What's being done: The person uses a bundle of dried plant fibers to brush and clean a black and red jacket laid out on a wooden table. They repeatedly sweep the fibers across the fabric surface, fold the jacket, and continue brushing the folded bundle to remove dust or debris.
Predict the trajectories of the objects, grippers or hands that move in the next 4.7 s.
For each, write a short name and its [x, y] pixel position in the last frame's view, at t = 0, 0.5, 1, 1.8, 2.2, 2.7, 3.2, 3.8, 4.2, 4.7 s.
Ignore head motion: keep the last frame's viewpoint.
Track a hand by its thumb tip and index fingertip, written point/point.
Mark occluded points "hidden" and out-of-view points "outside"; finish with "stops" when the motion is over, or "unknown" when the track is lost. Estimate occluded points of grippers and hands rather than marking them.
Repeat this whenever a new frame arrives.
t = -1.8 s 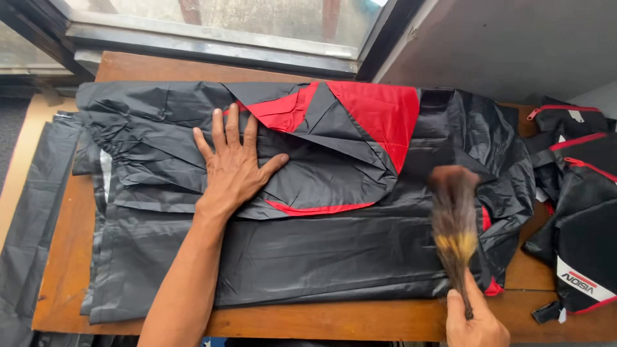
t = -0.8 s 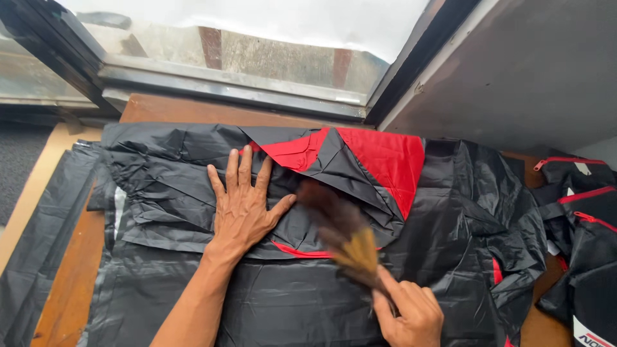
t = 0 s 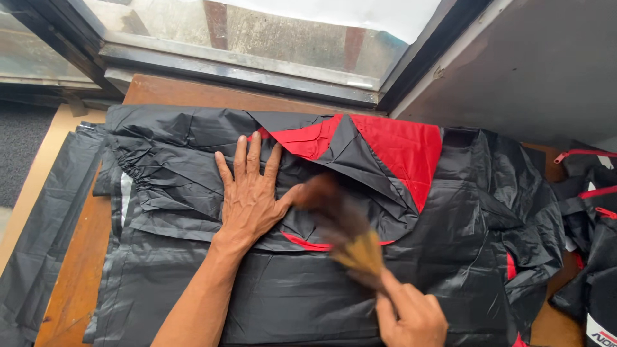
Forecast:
black and red jacket: [323, 231] [323, 231] [323, 239] [332, 232] [308, 236] [295, 251] [302, 329] [301, 228] [292, 230] [282, 221]
brown and yellow duster bundle: [352, 243] [357, 337] [363, 324] outside [433, 321] [458, 340] [436, 254] [407, 145] [399, 245] [436, 213]
left hand: [302, 189]/[279, 143] outside/[326, 315] [301, 326]/[308, 306] [230, 320]/[246, 278] outside/[171, 311] outside outside [163, 130]/[170, 128] [158, 119]/[156, 90] [402, 248]/[395, 182]
right hand: [386, 290]/[384, 269] [401, 346]/[392, 339] [408, 346]/[401, 320] outside/[462, 304] [514, 344]/[507, 301] outside/[513, 304] unknown

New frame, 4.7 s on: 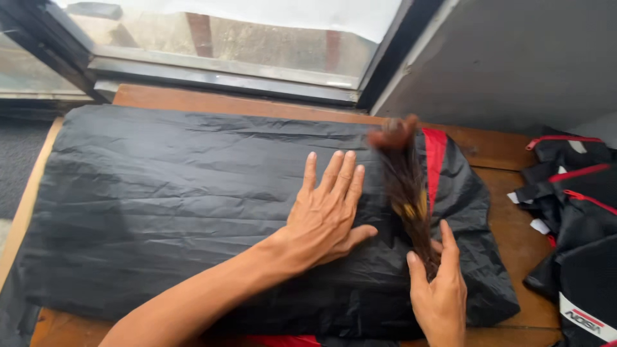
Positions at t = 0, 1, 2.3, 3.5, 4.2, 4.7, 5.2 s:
brown and yellow duster bundle: [407, 198] [421, 179] [299, 163] [380, 157] [160, 155] [116, 166] [76, 253]
left hand: [373, 231]/[362, 169] [374, 236]/[368, 188] [275, 152]/[269, 123] [246, 139]/[250, 122] [84, 113]/[117, 92] [42, 124]/[85, 116] [76, 123]/[103, 136]
right hand: [412, 258]/[444, 224] [417, 242]/[427, 213] [330, 219]/[330, 188] [382, 210]/[391, 181] [184, 206]/[193, 170] [148, 221]/[152, 180] [127, 320]/[110, 289]

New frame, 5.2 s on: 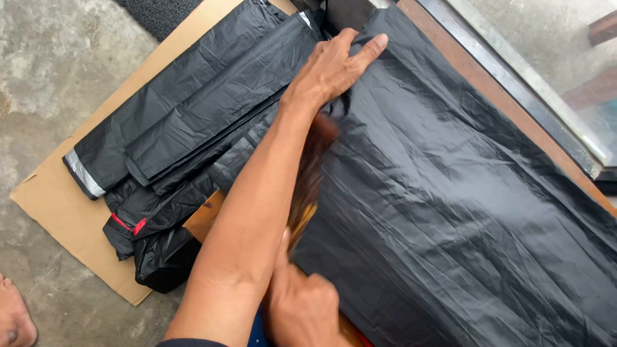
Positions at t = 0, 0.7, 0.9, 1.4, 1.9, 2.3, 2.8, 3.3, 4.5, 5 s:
black and red jacket: [463, 212] [463, 212] [463, 212] [463, 212] [484, 284] [476, 279] [432, 254] [432, 254] [452, 253] [476, 272]
brown and yellow duster bundle: [308, 198] outside outside outside outside outside outside outside stops
left hand: [382, 36]/[359, 53] [396, 60]/[387, 8] [489, 172]/[532, 112] outside outside outside outside outside outside/[434, 341] [403, 325]/[445, 305]
right hand: [283, 268]/[288, 231] outside/[510, 341] outside outside outside outside outside outside outside outside

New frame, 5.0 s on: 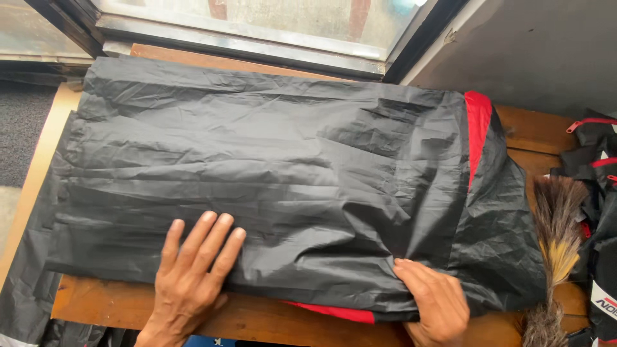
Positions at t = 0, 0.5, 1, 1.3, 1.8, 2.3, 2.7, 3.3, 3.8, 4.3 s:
black and red jacket: [294, 193] [287, 202] [290, 217] [286, 222] [279, 230] [289, 269] [289, 196] [288, 181] [308, 166] [308, 166]
left hand: [225, 271]/[241, 232] [206, 242]/[218, 238] [192, 270]/[215, 259] [187, 270]/[206, 251] [164, 274]/[194, 262] [89, 245]/[66, 216] [134, 133]/[125, 129] [197, 112]/[199, 100] [226, 126]/[211, 76] [239, 273]/[268, 212]
right hand: [411, 293]/[396, 267] [452, 331]/[445, 276] outside/[418, 297] outside/[406, 297] outside/[416, 292] [546, 264]/[530, 241] [481, 159]/[487, 153] [477, 130]/[469, 124] [389, 179]/[406, 141] [367, 230]/[389, 170]

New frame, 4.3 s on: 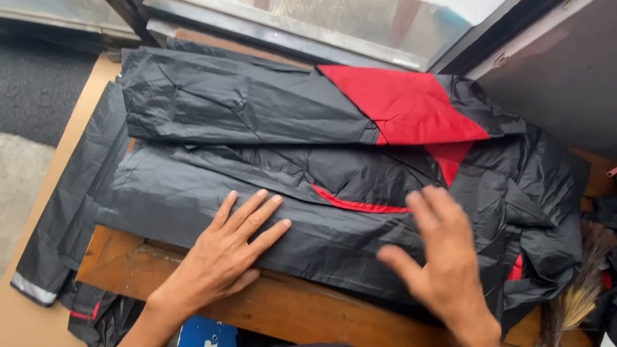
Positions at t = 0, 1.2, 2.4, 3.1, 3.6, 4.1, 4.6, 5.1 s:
black and red jacket: [337, 183] [337, 183] [305, 200] [310, 197] [305, 204] [311, 217] [314, 222] [316, 217]
left hand: [251, 272]/[289, 222] [279, 177]/[302, 168] [328, 200]/[320, 211] [299, 205]/[273, 171] [254, 184]/[253, 139] [208, 220]/[231, 154] [182, 279]/[181, 246] [261, 274]/[240, 203]
right hand: [382, 253]/[415, 198] [333, 329]/[342, 339] [378, 163]/[412, 123] [430, 150]/[460, 118] [483, 152]/[490, 140] outside/[444, 328] [428, 342]/[418, 325] [395, 274]/[431, 228]

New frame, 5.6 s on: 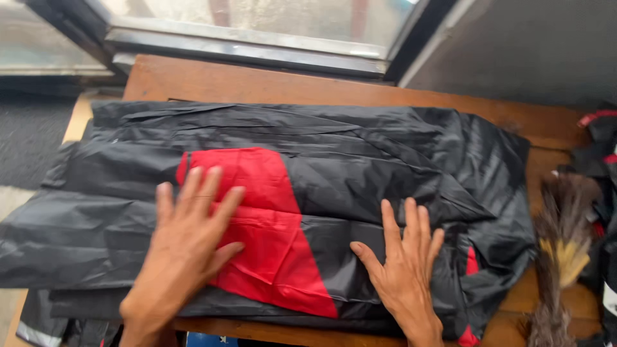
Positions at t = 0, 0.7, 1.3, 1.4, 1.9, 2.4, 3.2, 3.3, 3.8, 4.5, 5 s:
black and red jacket: [289, 217] [289, 217] [289, 217] [289, 217] [289, 217] [289, 217] [276, 213] [269, 216] [314, 198] [310, 200] [310, 200]
brown and yellow duster bundle: [562, 255] [556, 251] [423, 191] [422, 182] [425, 180] [407, 223] [358, 203] [364, 198] [450, 191] [420, 172] [254, 195]
left hand: [237, 247]/[240, 189] [374, 161]/[354, 151] [386, 145]/[379, 129] [381, 142]/[381, 125] [386, 141]/[380, 127] [405, 133]/[395, 123] [198, 218]/[182, 179] [186, 227]/[165, 186] [266, 189]/[255, 145] [272, 177]/[260, 136] [244, 192]/[226, 149]
right hand: [357, 246]/[386, 204] [524, 309]/[556, 287] [432, 247]/[436, 221] [434, 236]/[431, 206] [436, 238]/[437, 207] [419, 276]/[423, 248] [380, 254]/[385, 230] [380, 251]/[390, 225] [451, 247]/[465, 224] [430, 227]/[443, 198] [284, 252]/[283, 217]

